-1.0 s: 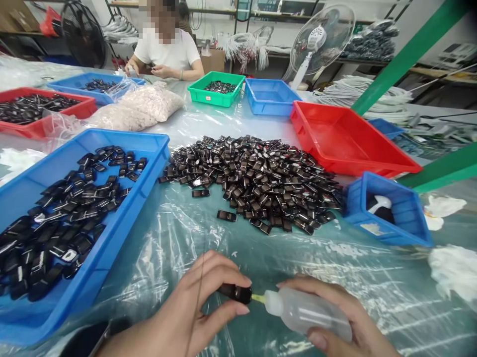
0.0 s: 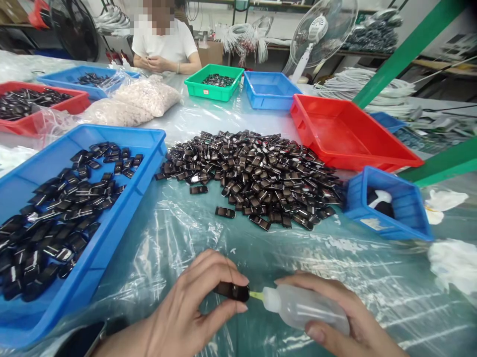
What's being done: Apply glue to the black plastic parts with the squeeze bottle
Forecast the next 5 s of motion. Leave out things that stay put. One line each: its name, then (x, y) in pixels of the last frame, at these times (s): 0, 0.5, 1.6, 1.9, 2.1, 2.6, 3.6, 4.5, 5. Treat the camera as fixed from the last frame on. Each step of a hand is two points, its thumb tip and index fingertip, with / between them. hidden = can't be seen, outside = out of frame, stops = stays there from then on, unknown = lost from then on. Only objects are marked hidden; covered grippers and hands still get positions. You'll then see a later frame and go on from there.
translucent squeeze glue bottle: (304, 308) (303, 306) (313, 306) (313, 307) (313, 308) (330, 241) (320, 237) stops
black plastic part: (233, 291) (234, 283) (240, 290) (242, 294) (243, 294) (210, 241) (222, 256) (236, 281) (241, 296)
left hand: (246, 296)/(250, 287) (235, 294)/(250, 271) (237, 296)/(252, 278) (236, 298)/(254, 281) (237, 299)/(255, 283) (210, 242)/(220, 232) (220, 259)/(233, 247) (231, 283)/(251, 263) (235, 302)/(260, 275)
right hand: (299, 318)/(287, 282) (294, 319)/(283, 280) (301, 322)/(289, 277) (303, 330)/(287, 282) (301, 330)/(285, 282) (318, 249)/(318, 235) (246, 259)/(242, 264) (250, 279)/(253, 284) (251, 296)/(234, 272)

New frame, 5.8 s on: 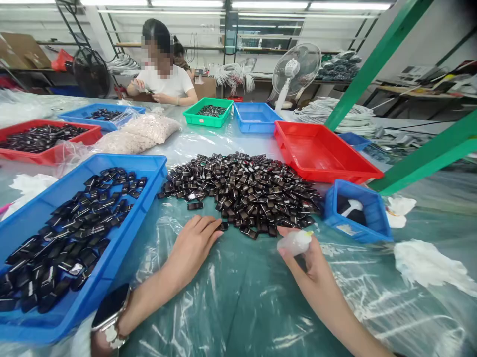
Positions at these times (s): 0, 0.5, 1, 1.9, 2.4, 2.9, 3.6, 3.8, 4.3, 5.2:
translucent squeeze glue bottle: (294, 243) (286, 249) (280, 258) (275, 277) (277, 281) (281, 283) (280, 282) (280, 283) (283, 281) (288, 282)
black plastic part: (221, 225) (222, 248) (227, 266) (219, 253) (222, 259) (227, 272) (226, 273) (226, 274) (231, 268) (233, 274)
left hand: (223, 231)/(224, 223) (228, 246)/(226, 244) (229, 267)/(233, 273) (219, 256)/(234, 246) (220, 261)/(237, 242) (229, 277)/(240, 264) (230, 278)/(238, 265) (230, 280)/(237, 269) (219, 269)/(241, 258) (227, 278)/(241, 264)
right hand: (282, 246)/(282, 232) (274, 248)/(273, 234) (269, 264)/(267, 244) (269, 278)/(262, 260) (268, 281)/(262, 268) (273, 287)/(263, 267) (274, 286)/(263, 269) (274, 287)/(264, 268) (275, 288)/(267, 267) (281, 295)/(272, 263)

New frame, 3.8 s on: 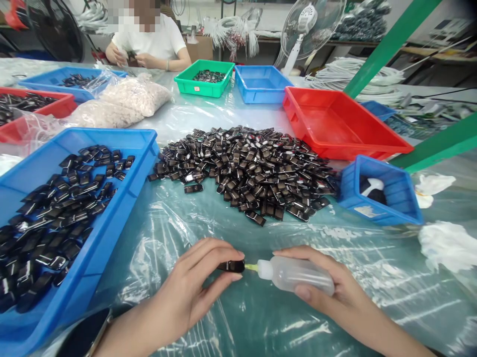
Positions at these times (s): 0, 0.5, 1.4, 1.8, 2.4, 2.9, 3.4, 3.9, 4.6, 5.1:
translucent squeeze glue bottle: (296, 275) (299, 272) (307, 275) (306, 275) (307, 236) (297, 230) (297, 230) (297, 230) (297, 230) (295, 234)
black plastic part: (232, 266) (236, 257) (240, 264) (238, 264) (222, 238) (222, 238) (233, 255) (242, 270) hidden hidden
black plastic part: (193, 188) (193, 188) (193, 188) (193, 188) (193, 188) (193, 188) (193, 188) (193, 188) (193, 188) (192, 202)
left hand: (237, 273)/(246, 261) (224, 259)/(249, 247) (233, 270)/(249, 254) (234, 271)/(248, 255) (224, 240)/(231, 230) (223, 240)/(232, 231) (229, 258)/(245, 246) (235, 273)/(257, 257) unknown
right hand: (288, 279)/(275, 257) (289, 279)/(279, 256) (295, 286)/(287, 254) (296, 287)/(286, 257) (298, 243)/(300, 225) (269, 273)/(246, 256) (251, 260)/(255, 264) (252, 271)/(257, 273) (303, 247)/(361, 209) (284, 237)/(283, 223)

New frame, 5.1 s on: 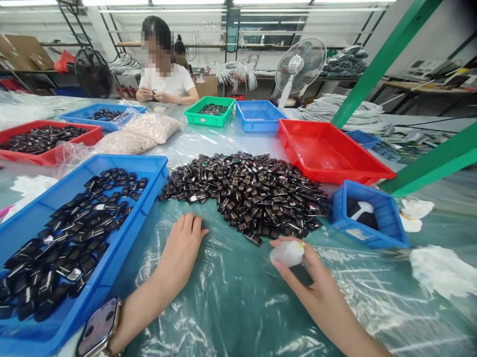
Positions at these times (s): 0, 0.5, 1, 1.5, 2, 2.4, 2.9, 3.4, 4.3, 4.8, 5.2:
translucent squeeze glue bottle: (287, 254) (285, 258) (284, 260) (284, 280) (291, 299) (290, 299) (287, 301) (288, 303) (287, 306) (290, 301) (292, 297)
black plastic part: (195, 221) (193, 236) (227, 290) (226, 270) (219, 269) (220, 274) (228, 289) (228, 292) (226, 291) (230, 285) (231, 285)
left hand: (205, 224)/(203, 226) (194, 240)/(202, 233) (230, 288)/(246, 274) (228, 276)/(240, 263) (229, 274)/(235, 253) (232, 280)/(237, 261) (239, 302)/(246, 278) (240, 305)/(246, 282) (241, 302)/(246, 281) (231, 290)/(245, 273) (230, 288)/(245, 271)
right hand: (278, 257)/(277, 243) (275, 263)/(273, 248) (275, 263)/(271, 250) (275, 285)/(272, 255) (280, 301)/(275, 275) (280, 303)/(272, 276) (277, 312)/(270, 278) (287, 321)/(271, 280) (284, 319)/(271, 283) (280, 313)/(273, 278) (285, 312)/(275, 278)

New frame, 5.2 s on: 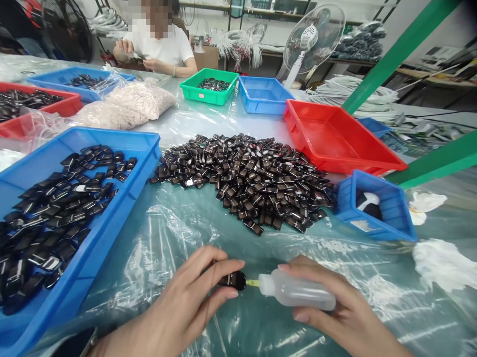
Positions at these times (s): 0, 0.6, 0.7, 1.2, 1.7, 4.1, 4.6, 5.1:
translucent squeeze glue bottle: (297, 291) (298, 292) (298, 292) (302, 285) (303, 243) hidden hidden (294, 246)
black plastic part: (233, 280) (233, 282) (233, 282) (224, 264) (215, 248) hidden hidden hidden
left hand: (231, 283)/(247, 264) (235, 289)/(247, 268) (234, 290)/(247, 268) (220, 269)/(236, 250) (217, 252)/(230, 240) unknown
right hand: (288, 304)/(278, 270) (291, 306)/(280, 270) (292, 306)/(281, 271) (294, 294)/(286, 265) (300, 250)/(308, 229) unknown

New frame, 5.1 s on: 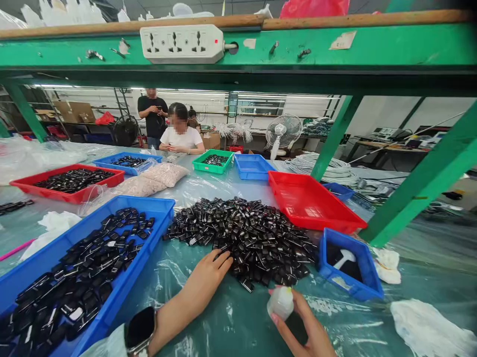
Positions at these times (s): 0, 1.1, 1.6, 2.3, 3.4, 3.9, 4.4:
translucent squeeze glue bottle: (280, 303) hidden (277, 312) (272, 317) (275, 315) (275, 325) (271, 338)
black plastic part: hidden (214, 303) (218, 309) (219, 318) (214, 312) (211, 326) (216, 312)
black plastic part: hidden (201, 285) (206, 256) stops
left hand: (226, 266)/(233, 259) (218, 300)/(217, 308) (220, 303)/(223, 325) (224, 316)/(233, 308) (211, 309)/(218, 318) (226, 322)/(217, 336) (221, 317)/(228, 305)

